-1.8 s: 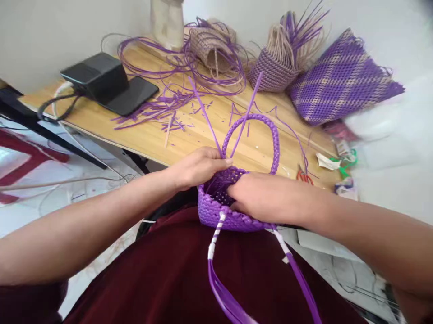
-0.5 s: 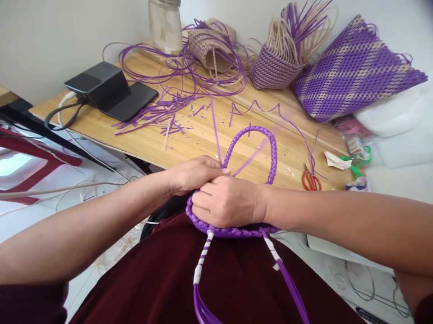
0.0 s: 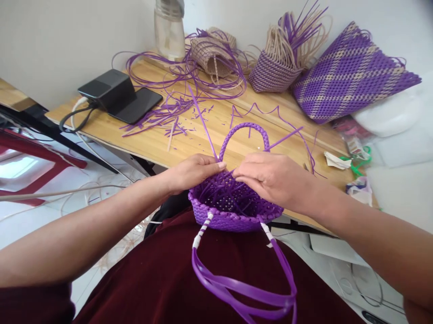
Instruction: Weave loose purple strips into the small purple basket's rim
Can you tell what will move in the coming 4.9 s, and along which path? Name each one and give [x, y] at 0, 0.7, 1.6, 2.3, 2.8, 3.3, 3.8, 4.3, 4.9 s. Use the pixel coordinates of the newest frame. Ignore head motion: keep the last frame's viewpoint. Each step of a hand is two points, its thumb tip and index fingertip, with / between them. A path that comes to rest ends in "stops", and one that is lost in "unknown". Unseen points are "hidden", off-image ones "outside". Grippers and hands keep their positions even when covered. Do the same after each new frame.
purple plastic strip: [203, 121] [178, 233] [200, 247] [253, 122] [275, 104] [263, 144] [252, 185] [257, 191] [267, 181]
purple plastic strip: [277, 143] [284, 135] [292, 147] [268, 142] stops
left hand: [232, 167]/[226, 179] [230, 180]/[230, 174] [238, 177]/[227, 177] unknown
right hand: [238, 177]/[234, 181] [241, 170]/[244, 176] [244, 170]/[243, 173] [228, 159]/[228, 168] [257, 131]/[272, 96] [276, 122]/[270, 102] [228, 173]/[222, 170] [225, 175]/[220, 178] [228, 172]/[226, 174]

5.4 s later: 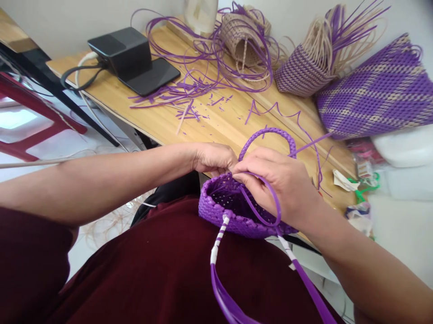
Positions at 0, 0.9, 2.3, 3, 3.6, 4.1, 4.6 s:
purple plastic strip: [277, 205] [283, 203] [273, 229] [261, 203] hidden hidden hidden
left hand: [234, 181]/[236, 177] [237, 183]/[238, 181] [251, 188]/[243, 187] [250, 190]/[243, 187] [236, 183]/[240, 182] [235, 182]/[239, 183] [230, 178]/[233, 174]
right hand: [239, 174]/[232, 178] [240, 178]/[238, 181] [264, 200]/[251, 203] [275, 194]/[258, 195] [249, 183]/[243, 194] [247, 177]/[246, 191] [236, 174]/[230, 181]

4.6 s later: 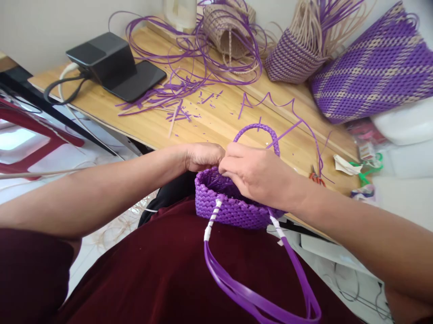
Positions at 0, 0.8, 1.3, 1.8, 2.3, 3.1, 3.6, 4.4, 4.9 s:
purple plastic strip: [281, 136] [281, 136] [281, 136] [281, 136] [281, 136] [281, 136] [294, 137] [301, 136] [300, 134]
left hand: [226, 175]/[229, 171] [225, 168]/[229, 169] [217, 174]/[227, 167] [218, 173]/[222, 162] [220, 171]/[224, 162] [225, 173]/[226, 160] [225, 175]/[227, 159] [233, 170]/[225, 166] [224, 172]/[224, 154]
right hand: [231, 170]/[226, 179] [233, 168]/[229, 173] [237, 167]/[228, 172] [234, 165]/[226, 169] [235, 165]/[226, 168] [234, 166]/[227, 170] [232, 163]/[229, 168] [233, 160]/[230, 160] [238, 165]/[238, 171]

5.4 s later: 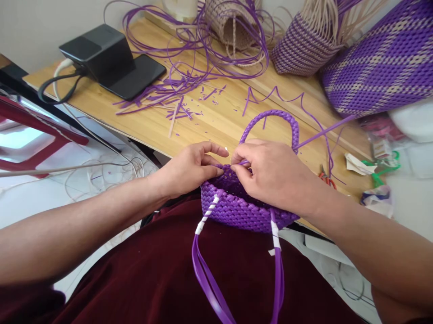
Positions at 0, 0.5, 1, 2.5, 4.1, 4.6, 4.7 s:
purple plastic strip: hidden hidden hidden hidden [205, 132] [195, 166] [206, 163]
purple plastic strip: [317, 136] [314, 143] [327, 165] [320, 175] hidden [331, 165] hidden
right hand: [238, 165]/[235, 166] [235, 169]/[236, 173] [238, 164]/[237, 167] [237, 171]/[233, 171] [187, 90]/[195, 108] [251, 163]/[241, 168] [257, 171]/[240, 174]

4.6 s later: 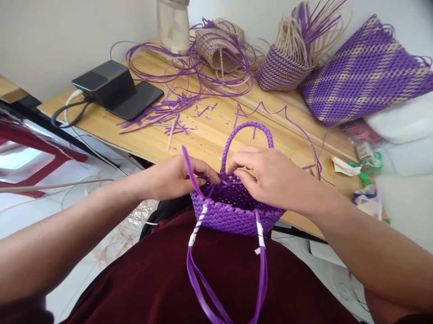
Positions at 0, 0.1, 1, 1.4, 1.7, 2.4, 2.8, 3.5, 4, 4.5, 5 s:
small purple woven basket: [235, 206] [236, 206] [235, 208] [235, 206] [235, 207] [236, 207] [237, 211] [242, 213] [245, 212] [251, 223] [245, 211]
purple plastic strip: [191, 176] [201, 172] [151, 155] [160, 159] [163, 154] [167, 145] [153, 148] [146, 146] [177, 147] [266, 208] hidden
left hand: [209, 183]/[223, 186] [205, 183]/[222, 189] [170, 175]/[181, 173] [180, 179]/[193, 179] [168, 168]/[182, 167] [175, 126]/[199, 156] [219, 187]/[221, 185] [226, 185]/[223, 184] [208, 182]/[218, 175] [242, 207]/[247, 214] [236, 175]/[236, 174]
right hand: [241, 170]/[232, 175] [247, 177]/[233, 180] [233, 176]/[234, 183] [228, 177]/[232, 182] [224, 182]/[234, 188] [228, 179]/[241, 186] [228, 183]/[236, 184] [246, 178]/[249, 187] [249, 178]/[252, 188] [253, 184]/[250, 192] [247, 178]/[246, 187]

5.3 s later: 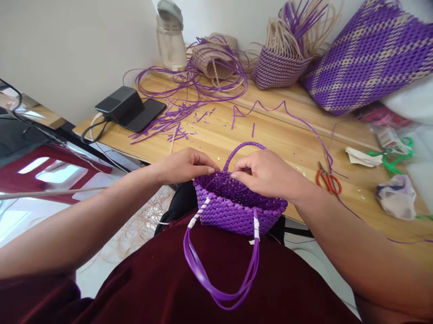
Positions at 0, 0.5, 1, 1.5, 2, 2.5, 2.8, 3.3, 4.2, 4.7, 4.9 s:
purple plastic strip: hidden hidden hidden [249, 178] [271, 209] [250, 155] [247, 151] stops
left hand: [215, 174]/[220, 173] [212, 178]/[218, 177] [230, 177]/[228, 177] [235, 188]/[226, 181] [234, 183]/[223, 181] [237, 181]/[231, 183] [239, 179]/[234, 183] [237, 177]/[231, 180] [237, 176]/[229, 178] stops
right hand: [236, 174]/[247, 183] [232, 174]/[241, 183] [241, 169]/[243, 176] [256, 178]/[262, 188] [271, 212]/[273, 211] [240, 167]/[245, 163] [240, 169]/[241, 171] [241, 174]/[246, 178] stops

